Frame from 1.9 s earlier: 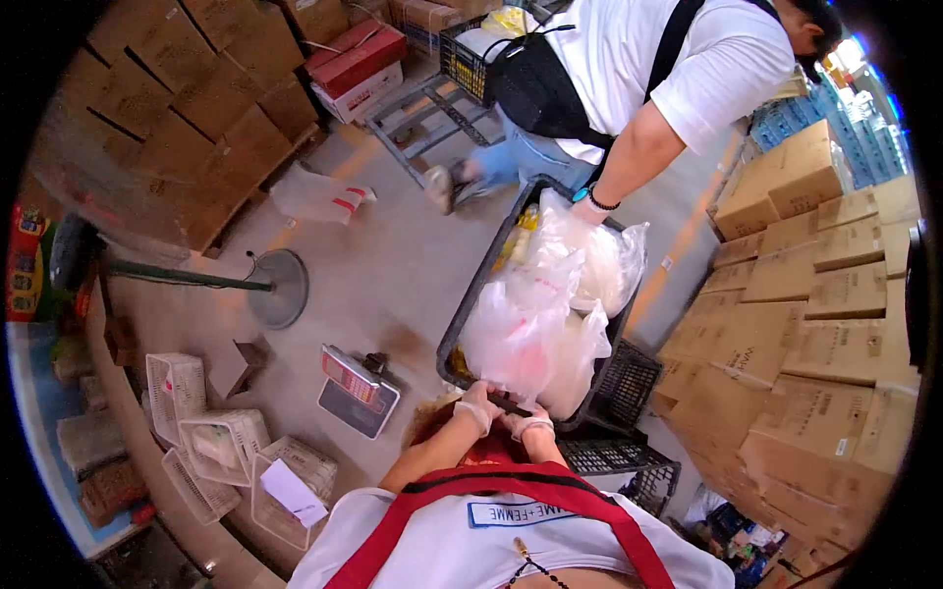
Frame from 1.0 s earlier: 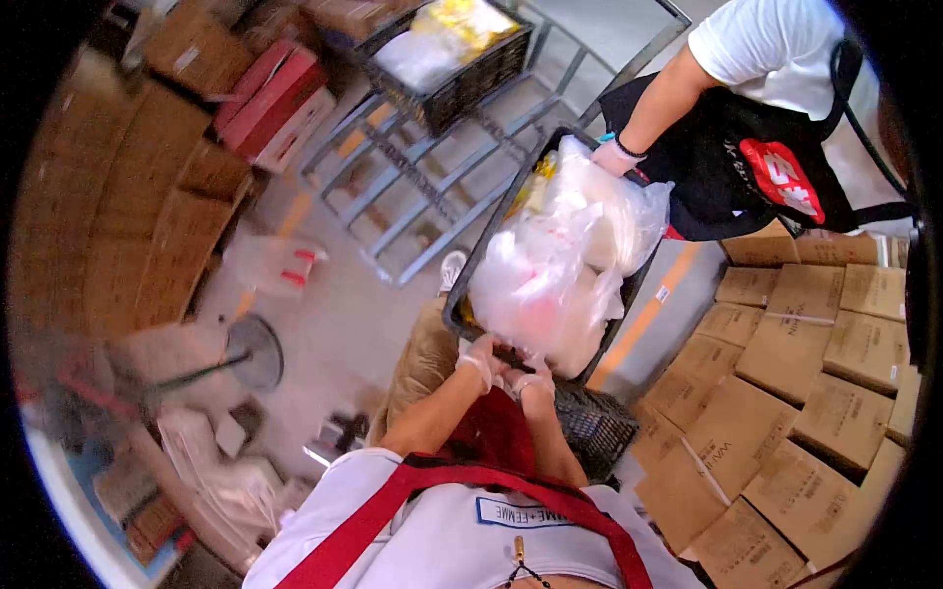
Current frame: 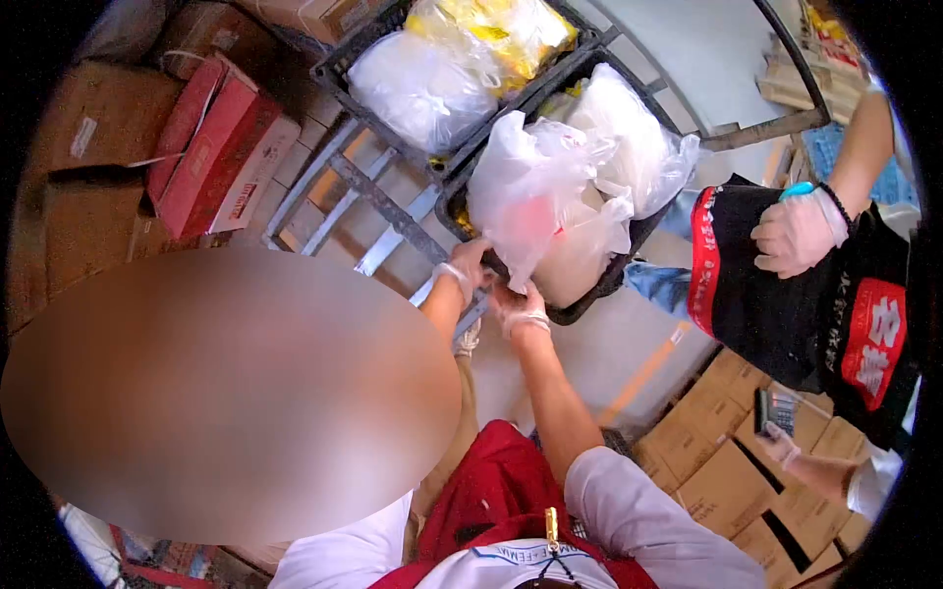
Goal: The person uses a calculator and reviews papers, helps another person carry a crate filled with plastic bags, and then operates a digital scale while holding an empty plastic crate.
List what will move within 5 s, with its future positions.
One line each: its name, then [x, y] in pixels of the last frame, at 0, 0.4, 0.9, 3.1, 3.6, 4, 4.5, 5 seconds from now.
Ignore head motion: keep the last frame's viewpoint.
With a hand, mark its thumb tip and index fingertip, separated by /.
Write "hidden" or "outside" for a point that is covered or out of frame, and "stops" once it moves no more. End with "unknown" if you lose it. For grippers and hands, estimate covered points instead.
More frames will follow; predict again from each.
left hand: [500, 258]/[498, 249] [419, 367]/[418, 365] [445, 567]/[449, 563] outside outside outside [350, 572]/[357, 570] [349, 567]/[355, 563]
right hand: [529, 266]/[506, 264] [552, 400]/[546, 409] [566, 471]/[564, 472] outside outside outside [350, 564]/[347, 561] [346, 569]/[343, 565]

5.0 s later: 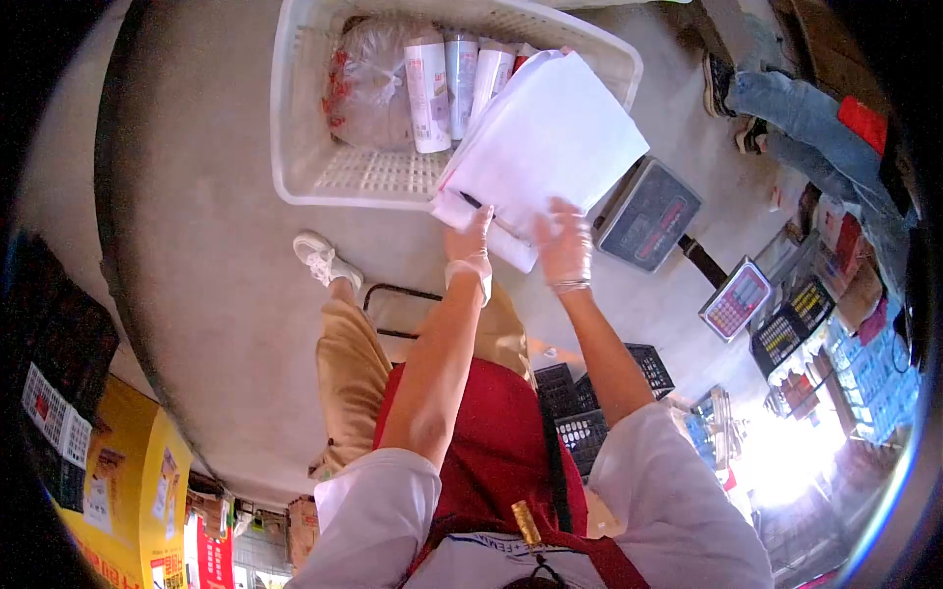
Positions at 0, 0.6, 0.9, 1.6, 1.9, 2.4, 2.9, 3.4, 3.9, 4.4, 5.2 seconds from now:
stack of white papers with a pen: [542, 155] [545, 168] [534, 201] [320, 132] [310, 126] [303, 129] [293, 86] [223, 178] [222, 185] [219, 194] [219, 194]
white basket with rolls and packets: [442, 100] [442, 100] [442, 100] [442, 100] [459, 90] [451, 96] [431, 126] [358, 186] [352, 197] [371, 183] [371, 183]
left hand: [491, 208]/[476, 213] [505, 224]/[481, 219] [465, 259]/[446, 248] [296, 203]/[309, 200] [289, 208]/[304, 205] [294, 202]/[309, 199] [226, 140]/[243, 132] [195, 230]/[210, 224] [190, 256]/[207, 246] [276, 437]/[282, 435] [332, 512]/[330, 502]
right hand: [535, 219]/[551, 205] [594, 193]/[603, 190] [579, 243]/[588, 229] [362, 122]/[376, 117] [416, 161]/[436, 155] [457, 211]/[450, 193] [364, 226]/[367, 210] [308, 281]/[315, 265] [387, 340]/[393, 327] [531, 414]/[534, 390] [504, 530]/[502, 519]

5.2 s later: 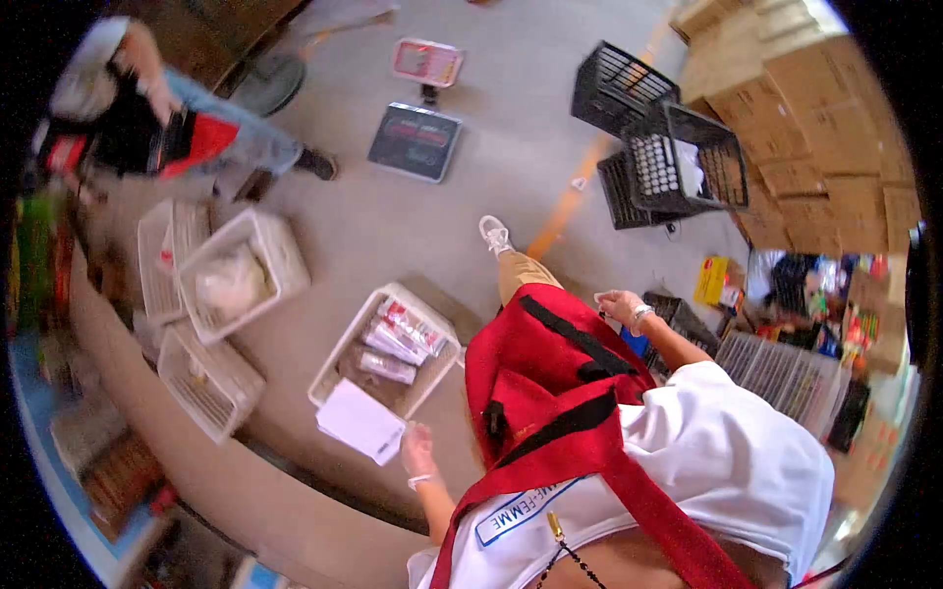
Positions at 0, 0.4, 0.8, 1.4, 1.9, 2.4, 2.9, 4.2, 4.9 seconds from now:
empty black plastic crate: [622, 90] [622, 90] [622, 90] [622, 90] [622, 90] [622, 106] [609, 36] [419, 141] [428, 125]
left hand: [410, 427]/[414, 426] [430, 289]/[433, 297] [433, 195]/[431, 208] [628, 85]/[619, 94] [602, 74]/[592, 75] [604, 73]/[597, 73] [647, 21]/[638, 20] [323, 145]/[328, 144] [345, 119]/[343, 118]
right hand: [601, 301]/[598, 299] [640, 207]/[632, 210] [666, 253]/[656, 267] [713, 216]/[704, 217] [667, 130]/[670, 130] [669, 137]/[670, 133] [664, 142]/[666, 146] [511, 119]/[507, 120] [495, 136]/[497, 132]

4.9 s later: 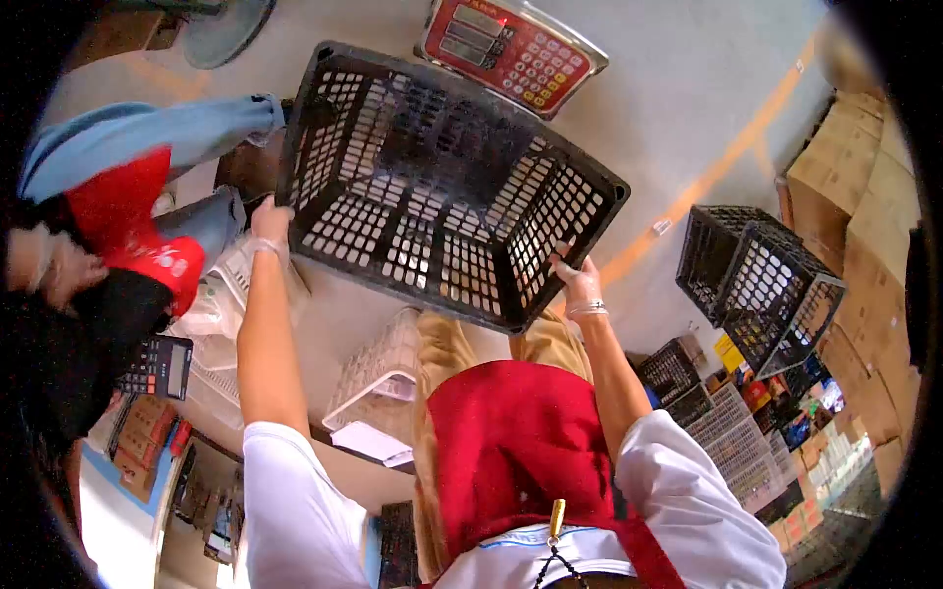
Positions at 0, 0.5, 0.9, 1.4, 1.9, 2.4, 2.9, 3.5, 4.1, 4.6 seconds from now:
empty black plastic crate: [445, 188] [449, 183] [446, 178] [443, 173] [433, 174] [433, 174] [433, 174] [420, 290] [431, 305] [431, 300]
left hand: [289, 210]/[288, 196] [292, 196]/[290, 185] [298, 192]/[296, 183] [278, 210]/[259, 205] [386, 284]/[393, 284] [411, 274]/[403, 265] [434, 283]/[433, 276] [427, 401]/[423, 392] [438, 419]/[425, 399] [441, 416]/[436, 409]
right hand: [557, 263]/[562, 246] [554, 257]/[561, 239] [555, 248]/[561, 236] [564, 240]/[572, 240] [568, 274]/[581, 270] [622, 212]/[644, 200] [565, 143]/[567, 138] [563, 178]/[558, 155] [561, 158]/[552, 124] [563, 154]/[554, 121]

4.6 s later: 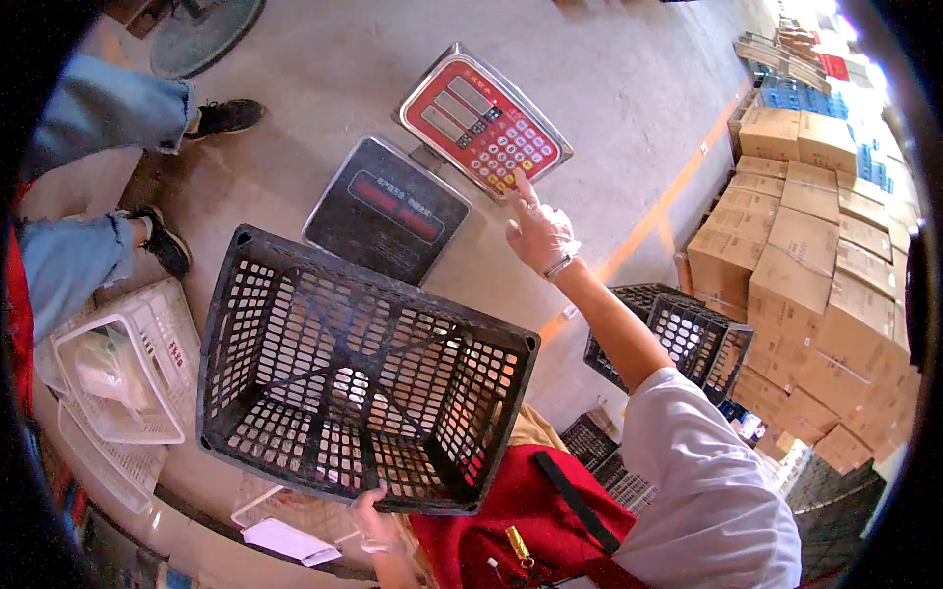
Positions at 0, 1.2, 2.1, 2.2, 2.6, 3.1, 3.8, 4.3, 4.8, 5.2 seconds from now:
left hand: [380, 494]/[374, 487] [380, 502]/[352, 473] [376, 506]/[358, 480] [379, 509]/[349, 473] [377, 496]/[361, 474] [375, 493]/[354, 463] [385, 488]/[381, 478] [372, 522]/[369, 502] [415, 560]/[418, 555] [410, 562]/[412, 550]
right hand: [517, 228]/[514, 196] [526, 259]/[525, 227] [566, 342]/[564, 324] [560, 372]/[556, 351] [521, 425]/[515, 410] [519, 441]/[515, 420] [515, 425]/[514, 412] [553, 448]/[544, 430] [502, 505]/[496, 491] [487, 519]/[477, 508]

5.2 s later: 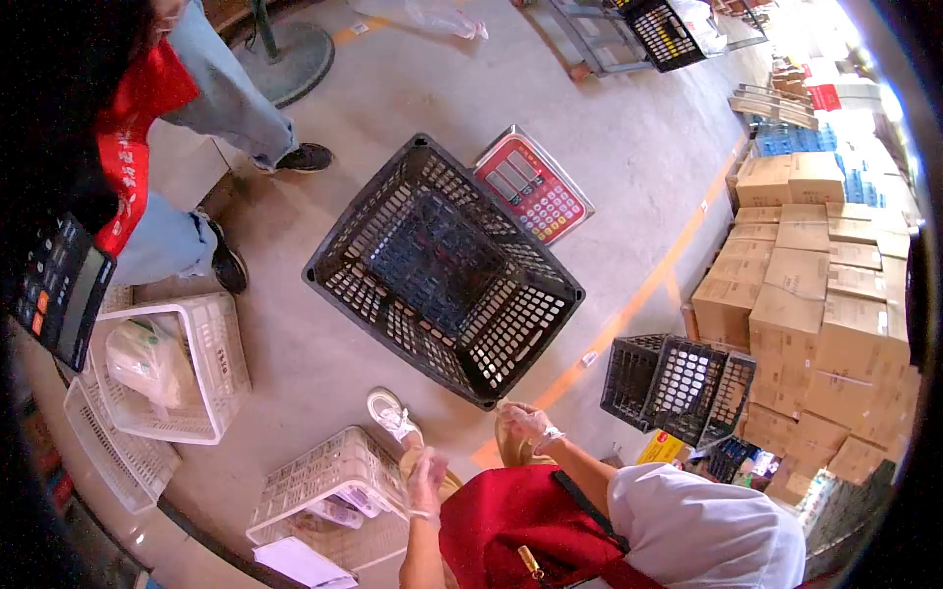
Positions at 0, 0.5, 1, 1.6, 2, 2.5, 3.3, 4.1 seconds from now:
left hand: [426, 458]/[431, 451] [428, 463]/[435, 456] [433, 461]/[439, 455] [436, 465]/[445, 464] [462, 497]/[460, 493] [464, 555]/[455, 549] outside [618, 580]/[614, 580]
right hand: [509, 407]/[501, 404] [509, 410]/[499, 409] [509, 409]/[499, 411] [505, 419]/[497, 415] [412, 548]/[387, 528] unknown

